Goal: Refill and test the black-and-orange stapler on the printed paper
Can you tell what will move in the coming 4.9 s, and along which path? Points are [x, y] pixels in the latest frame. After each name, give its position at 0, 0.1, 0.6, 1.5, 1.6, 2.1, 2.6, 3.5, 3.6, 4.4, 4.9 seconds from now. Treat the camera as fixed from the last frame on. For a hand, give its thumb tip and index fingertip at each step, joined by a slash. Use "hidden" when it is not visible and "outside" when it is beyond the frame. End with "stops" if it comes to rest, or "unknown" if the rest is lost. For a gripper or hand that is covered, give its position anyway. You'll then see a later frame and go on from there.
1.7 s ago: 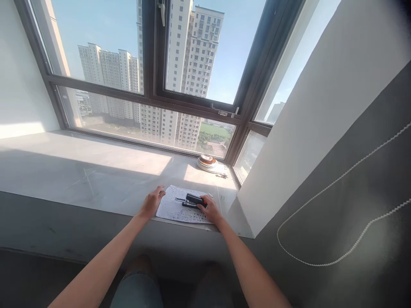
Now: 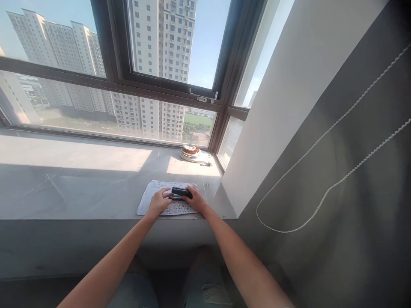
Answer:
black-and-orange stapler: [181, 194] [180, 195] [181, 195] [200, 198] [200, 198] [159, 197] [146, 194] [186, 196] [186, 196] [202, 187] [213, 198]
printed white paper: [169, 199] [169, 199] [169, 199] [190, 201] [190, 202] [146, 203] [130, 200] [175, 199] stops
left hand: [171, 200]/[170, 188] [162, 196]/[164, 186] [128, 192]/[126, 186] [130, 192]/[128, 187] [128, 192]/[127, 186] [89, 196]/[90, 190] [89, 197]/[91, 190] [149, 186]/[154, 179] [164, 191]/[168, 183] [167, 194]/[167, 186] [168, 194]/[168, 186]
right hand: [182, 197]/[184, 193] [182, 197]/[183, 193] [182, 197]/[184, 194] [208, 190]/[205, 185] [207, 190]/[203, 185] [170, 184]/[167, 180] [160, 183]/[158, 175] [196, 187]/[193, 182] [197, 186]/[194, 183] [207, 191]/[207, 186] [217, 199]/[216, 195]

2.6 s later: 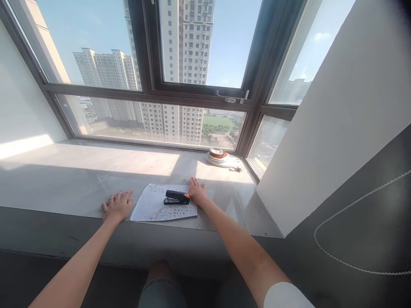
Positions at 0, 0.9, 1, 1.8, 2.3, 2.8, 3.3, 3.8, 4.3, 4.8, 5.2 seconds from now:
black-and-orange stapler: [177, 198] [217, 202] [217, 202] [235, 195] [249, 208] [248, 212] [237, 202] [233, 200] [230, 198] [243, 195] [209, 187]
printed white paper: [165, 204] [208, 207] stops
left hand: [130, 198]/[131, 191] [181, 191]/[185, 183] [195, 196]/[198, 188] [198, 200]/[197, 191] stops
right hand: [190, 188]/[188, 179] [228, 194]/[223, 188] [229, 192]/[224, 189] [243, 200]/[241, 194] [255, 210]/[253, 204] [254, 214]/[251, 208] [239, 207]/[236, 200] unknown

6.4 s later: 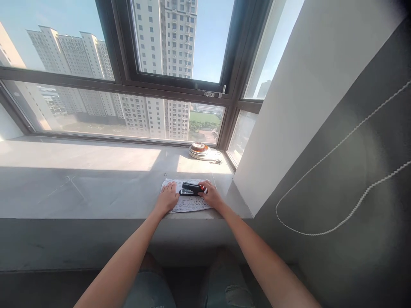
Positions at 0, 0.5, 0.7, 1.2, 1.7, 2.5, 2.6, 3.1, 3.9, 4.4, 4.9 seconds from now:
black-and-orange stapler: [191, 189] [190, 189] [190, 189] [192, 189] [194, 179] [190, 182] [194, 181] [190, 189] stops
left hand: [177, 192]/[177, 184] [184, 196]/[178, 182] [184, 196]/[177, 181] [185, 195]/[177, 182] [164, 179]/[169, 176] [169, 181]/[171, 181] [162, 185]/[162, 183] [176, 190]/[169, 190] [159, 178]/[160, 179] [163, 177]/[166, 178] [169, 176]/[169, 177]
right hand: [200, 193]/[198, 187] [200, 191]/[199, 188] [200, 191]/[199, 187] [195, 196]/[194, 183] [198, 183]/[194, 177] [196, 185]/[189, 180] [196, 185]/[193, 180] [183, 197]/[184, 190] [220, 177]/[217, 179] stops

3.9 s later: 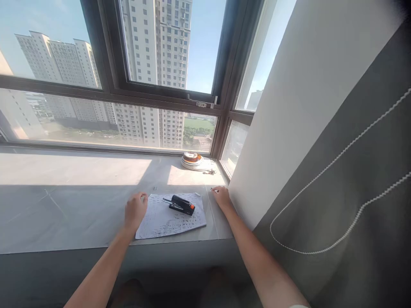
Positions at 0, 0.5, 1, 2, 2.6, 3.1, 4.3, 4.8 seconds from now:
black-and-orange stapler: [182, 205] [182, 205] [182, 205] [185, 206] [184, 206] [185, 206] [199, 208] [206, 209]
small strip of staples: [154, 188] [154, 188] [158, 194] [167, 207] hidden hidden hidden hidden
left hand: [147, 195]/[148, 195] [153, 192]/[156, 193] [159, 191]/[159, 192] [168, 207]/[172, 205] [168, 208]/[171, 204] [175, 214]/[177, 197] [169, 214]/[167, 202] [169, 214]/[166, 202]
right hand: [213, 190]/[211, 192] [213, 190]/[214, 189] [214, 190]/[213, 191] [187, 210]/[187, 204] [187, 210]/[187, 206] [186, 210]/[187, 205] [193, 212]/[194, 208] [199, 208]/[200, 210]

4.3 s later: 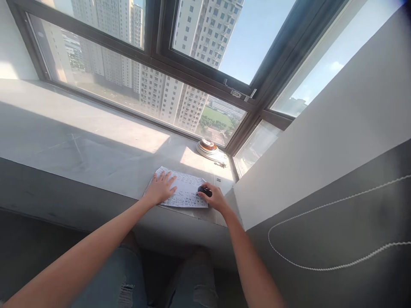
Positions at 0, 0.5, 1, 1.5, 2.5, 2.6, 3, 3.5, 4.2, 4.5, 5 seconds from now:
black-and-orange stapler: [205, 191] [211, 194] [207, 194] [206, 194] [212, 198] [221, 194] [182, 178] [206, 186] [188, 183] [150, 175] [146, 177]
printed white paper: [181, 189] [181, 189] [181, 189] [181, 189] [181, 189] [181, 189] [181, 189] [203, 198] [179, 189] [134, 183] [128, 186]
left hand: [176, 187]/[176, 176] [176, 187]/[176, 176] [176, 187]/[175, 176] [176, 187]/[175, 176] [176, 186]/[175, 176] [176, 186]/[175, 176] [167, 177]/[171, 172] [120, 168]/[124, 161] [120, 163]/[124, 160] [97, 150]/[107, 151] [97, 151]/[107, 152]
right hand: [200, 192]/[200, 189] [205, 190]/[205, 193] [207, 183]/[207, 195] [207, 188]/[206, 198] [210, 198]/[212, 197] [221, 191]/[224, 193] [184, 178]/[187, 178] [206, 185]/[207, 186] [195, 176]/[197, 170] [159, 167]/[163, 160] [157, 168]/[162, 159]

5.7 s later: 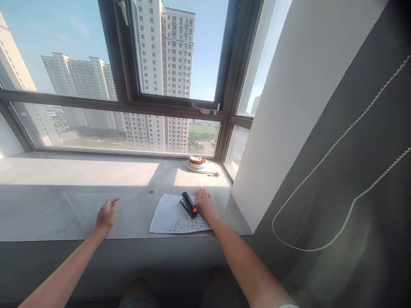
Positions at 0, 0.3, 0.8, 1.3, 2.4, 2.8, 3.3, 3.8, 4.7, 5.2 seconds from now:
right hand: [197, 197]/[197, 191] [197, 197]/[197, 192] [194, 199]/[191, 196] [198, 207]/[198, 200] [196, 210]/[198, 200] [196, 212]/[195, 206] [202, 209]/[191, 202] [202, 208]/[196, 201] [194, 212]/[194, 200] [198, 208]/[195, 201]

